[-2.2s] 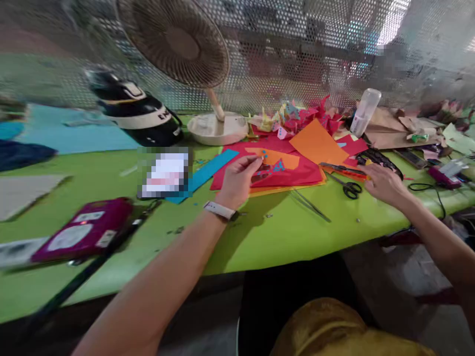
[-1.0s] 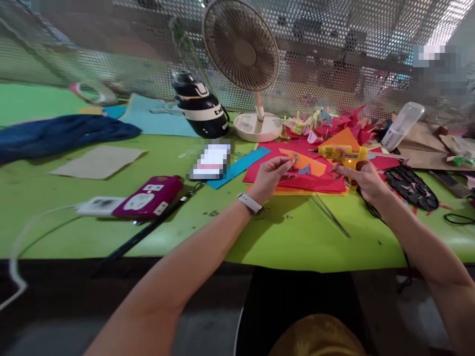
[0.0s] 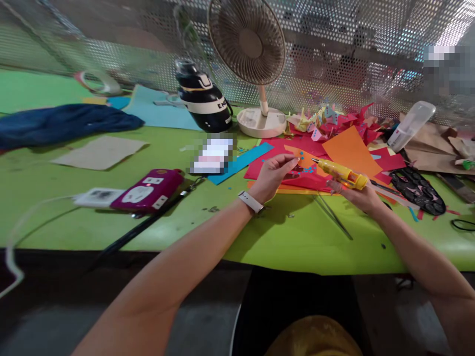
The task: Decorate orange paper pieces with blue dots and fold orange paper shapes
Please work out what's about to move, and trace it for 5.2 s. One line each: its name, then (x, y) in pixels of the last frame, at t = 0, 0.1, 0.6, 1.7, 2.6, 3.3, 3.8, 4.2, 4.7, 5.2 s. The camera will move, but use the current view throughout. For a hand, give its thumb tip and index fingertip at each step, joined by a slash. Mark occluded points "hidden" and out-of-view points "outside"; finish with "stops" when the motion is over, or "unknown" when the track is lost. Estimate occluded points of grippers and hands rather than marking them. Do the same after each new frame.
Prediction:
folded orange paper with blue dots: (308, 160) (309, 160) (310, 161) (311, 161) (311, 161) (311, 161) (311, 162) (311, 162) (302, 156) (300, 155)
yellow hot glue gun: (342, 174) (339, 177) (334, 178) (334, 179) (334, 179) (335, 179) (335, 179) (332, 181) (380, 170) (408, 194)
left hand: (302, 159)/(298, 162) (302, 160)/(299, 163) (304, 163)/(302, 165) (305, 163)/(303, 165) (305, 164)/(302, 165) (306, 164)/(302, 166) (306, 165)/(304, 166) (306, 166)/(303, 169) (297, 156)/(292, 156) (297, 154)/(289, 154)
right hand: (328, 185)/(330, 185) (325, 187)/(330, 189) (321, 188)/(330, 191) (322, 187)/(331, 192) (321, 185)/(335, 195) (322, 185)/(333, 194) (322, 184)/(334, 194) (326, 188)/(337, 193) (368, 176)/(377, 170) (409, 202)/(409, 188)

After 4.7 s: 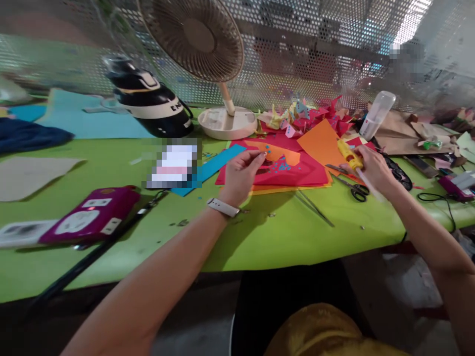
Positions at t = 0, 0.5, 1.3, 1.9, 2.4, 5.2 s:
folded orange paper with blue dots: (275, 153) (273, 153) (267, 147) (266, 145) (261, 143) (266, 148)
yellow hot glue gun: (352, 158) (381, 178) (387, 181) stops
metal tweezers: (315, 209) (315, 209) (309, 205) (303, 182) (309, 150) hidden
left hand: (269, 154)/(265, 155) (269, 151)/(262, 153) (258, 145)/(255, 147) (256, 144)/(253, 146) (251, 144)/(249, 145) (257, 148)/(254, 149)
right hand: (343, 166)/(351, 159) (383, 185)/(382, 172) (318, 216)/(306, 211) (300, 184)/(306, 184) (297, 146)/(301, 156) unknown

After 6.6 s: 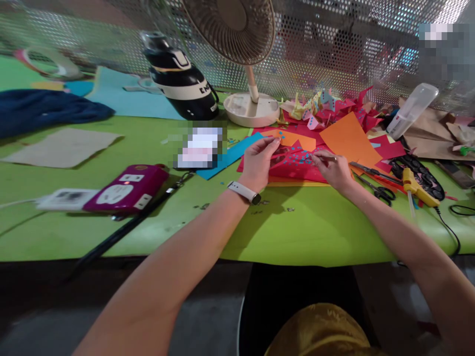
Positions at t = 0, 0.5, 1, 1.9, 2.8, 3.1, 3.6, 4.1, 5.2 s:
folded orange paper with blue dots: (290, 139) (291, 139) (290, 140) (291, 140) (304, 148) stops
metal tweezers: (324, 156) (326, 155) (323, 157) hidden (344, 153) (339, 156) (336, 158) (335, 158) (343, 156)
left hand: (282, 138)/(278, 140) (282, 138)/(278, 140) (282, 139)/(278, 140) (283, 138)/(279, 140) (298, 148)/(295, 150) stops

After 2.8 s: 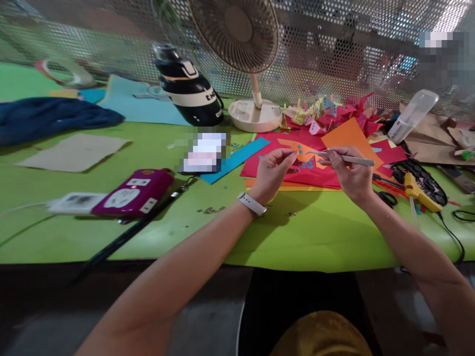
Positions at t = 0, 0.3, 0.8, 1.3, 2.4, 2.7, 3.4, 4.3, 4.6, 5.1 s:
folded orange paper with blue dots: (306, 153) (306, 153) (308, 154) (308, 154) (308, 154) (312, 158) (311, 165) (312, 161) (307, 165) (295, 155)
metal tweezers: (346, 158) (341, 161) (337, 163) (337, 163) (345, 161) (350, 153) (335, 162) (340, 158) (335, 164) (362, 145)
left hand: (301, 153)/(297, 155) (301, 155)/(299, 156) (303, 156)/(300, 157) (304, 155)/(299, 157) (303, 155)/(298, 157) (304, 157)/(300, 158) (308, 160)/(300, 167) (313, 172)/(312, 165) (317, 180)/(315, 176) (306, 163)/(302, 161)
right hand: (330, 153)/(326, 153) (325, 157)/(321, 158) (322, 160)/(318, 160) (322, 161)/(318, 161) (327, 156)/(324, 155) (334, 147)/(327, 142) (319, 161)/(316, 155) (322, 158)/(319, 150) (316, 163)/(311, 156) (346, 137)/(333, 126)

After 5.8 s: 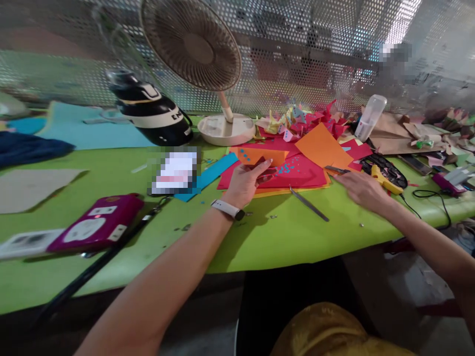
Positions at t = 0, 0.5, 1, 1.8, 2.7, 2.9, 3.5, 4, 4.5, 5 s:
yellow hot glue gun: (384, 180) (379, 177) (362, 174) (306, 163) (305, 167) stops
left hand: (273, 162)/(270, 161) (273, 163)/(270, 162) (274, 162)/(269, 161) (281, 169)/(278, 169) (283, 170)/(280, 170) stops
right hand: (349, 186)/(334, 177) (382, 186)/(380, 179) unknown

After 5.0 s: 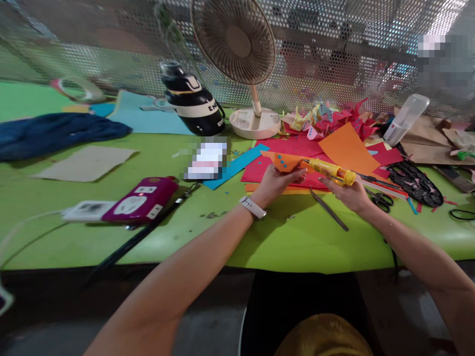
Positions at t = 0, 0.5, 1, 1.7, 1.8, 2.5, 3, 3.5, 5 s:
folded orange paper with blue dots: (286, 160) (287, 160) (286, 162) (285, 158) (285, 157) (275, 150) stops
yellow hot glue gun: (332, 171) (331, 171) (355, 172) (378, 173) (378, 178) (385, 190) stops
metal tweezers: (330, 211) (330, 211) (330, 211) (330, 211) (330, 211) (330, 211) (335, 200) (323, 192) (315, 159)
left hand: (309, 171)/(303, 168) (308, 172)/(303, 168) (305, 170)/(299, 171) (303, 167)/(299, 167) (302, 167)/(299, 166) (290, 156)/(287, 155) stops

